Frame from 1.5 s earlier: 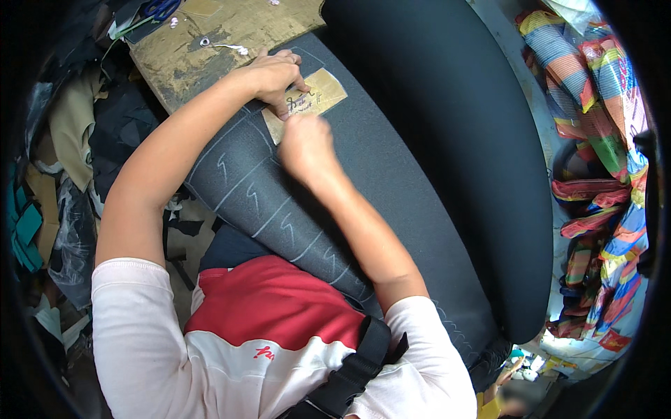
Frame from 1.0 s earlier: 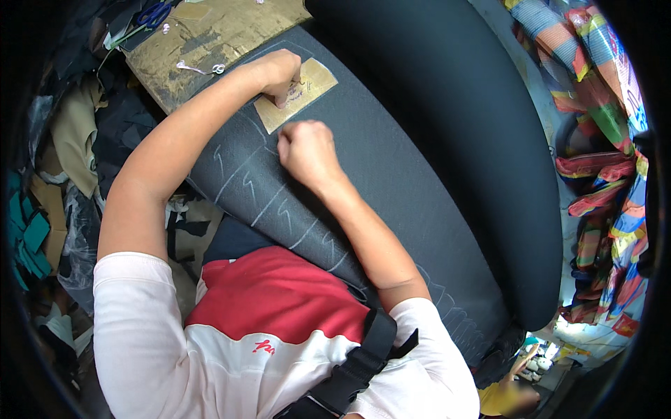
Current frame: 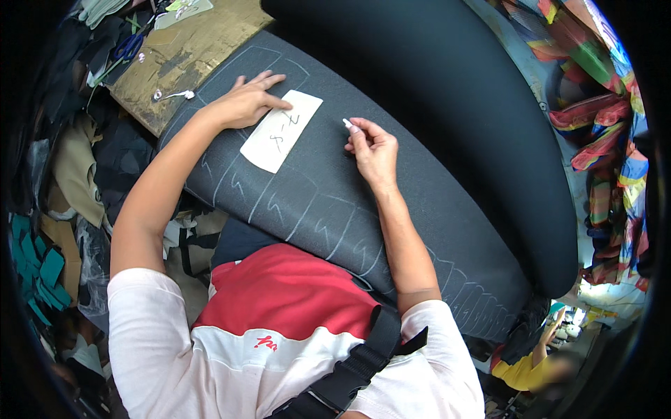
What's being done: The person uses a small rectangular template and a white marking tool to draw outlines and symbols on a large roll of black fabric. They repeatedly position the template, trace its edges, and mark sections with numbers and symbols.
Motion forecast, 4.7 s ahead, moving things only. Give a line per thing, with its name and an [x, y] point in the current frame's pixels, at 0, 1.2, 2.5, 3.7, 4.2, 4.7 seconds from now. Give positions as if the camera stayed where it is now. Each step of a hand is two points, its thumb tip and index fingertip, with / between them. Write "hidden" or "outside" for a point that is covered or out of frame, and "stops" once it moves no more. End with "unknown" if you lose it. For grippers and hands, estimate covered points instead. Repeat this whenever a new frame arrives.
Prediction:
small cardboard template, tan on one side and cream on the other: [281, 131] [278, 135] [291, 124] [298, 115] [302, 113] [358, 94]
white marking chalk: [348, 125] [307, 88] [316, 82] [259, 143] [317, 137] [378, 133]
left hand: [270, 112]/[287, 107] [286, 139]/[286, 76] [282, 144]/[290, 108] [287, 129]/[289, 94] [288, 126]/[291, 88] [316, 94]/[322, 87]
right hand: [353, 126]/[350, 120] [314, 90]/[315, 85] [321, 82]/[323, 79] [263, 147]/[266, 146] [263, 142]/[261, 139] [383, 139]/[381, 138]

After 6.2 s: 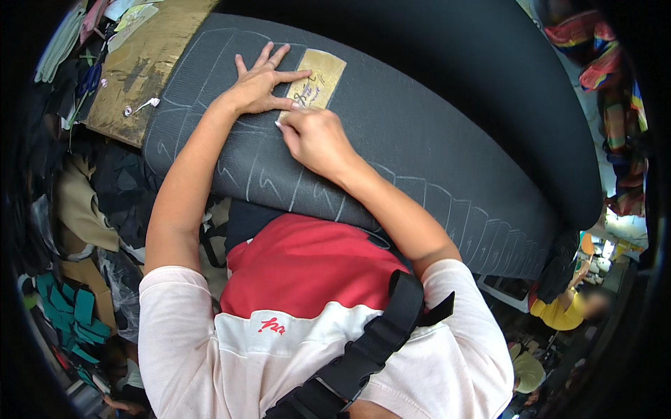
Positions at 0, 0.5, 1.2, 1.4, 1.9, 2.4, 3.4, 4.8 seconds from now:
small cardboard template, tan on one side and cream on the other: [311, 88] [318, 90] [343, 106] [345, 108] [346, 109] [348, 108] [404, 65] [382, 117]
white marking chalk: [279, 125] [353, 109] [361, 65] [352, 60] hidden hidden [433, 122] [380, 70]
left hand: [293, 112]/[306, 75] [319, 86]/[311, 68] [334, 127]/[342, 91] [337, 129]/[344, 92] [339, 130]/[347, 94] [339, 129]/[350, 93] [379, 76]/[390, 71] [369, 140]/[379, 97]
right hand: [288, 133]/[293, 131] [362, 108]/[361, 108] [367, 66]/[366, 63] [359, 60]/[356, 59] [381, 70]/[383, 70] [373, 99]/[375, 100] [434, 127]/[433, 123] [389, 72]/[386, 70]

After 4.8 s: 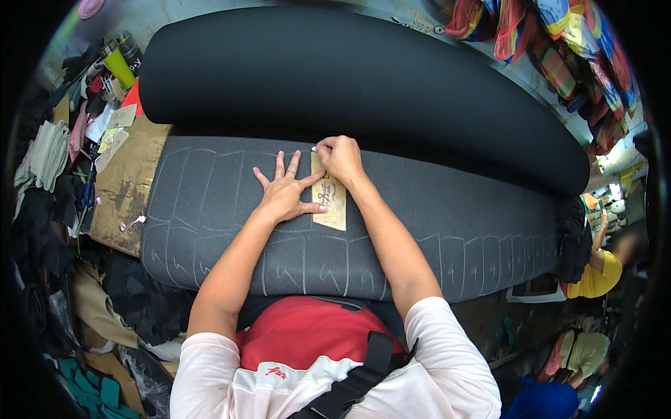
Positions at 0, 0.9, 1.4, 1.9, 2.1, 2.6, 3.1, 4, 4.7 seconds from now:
small cardboard template, tan on one side and cream on the other: [329, 191] [331, 189] [329, 186] [301, 166] [191, 164] [156, 179] stops
white marking chalk: [315, 149] hidden hidden [357, 200] [331, 173] [316, 171] [300, 181] [226, 174] [199, 178]
left hand: [324, 215]/[322, 174] [326, 214]/[324, 172] [324, 214]/[322, 171] [303, 189]/[277, 156] [204, 179]/[175, 167] [170, 193]/[146, 179] [170, 195]/[144, 179] [172, 198]/[153, 181] [171, 201]/[154, 183]
right hand: [322, 148]/[321, 147] [351, 203]/[354, 203] [336, 230]/[341, 229] [358, 199]/[358, 197] [337, 173]/[335, 169] [323, 173]/[320, 169] [307, 177]/[307, 175] [234, 173]/[232, 171] [205, 177]/[203, 176]

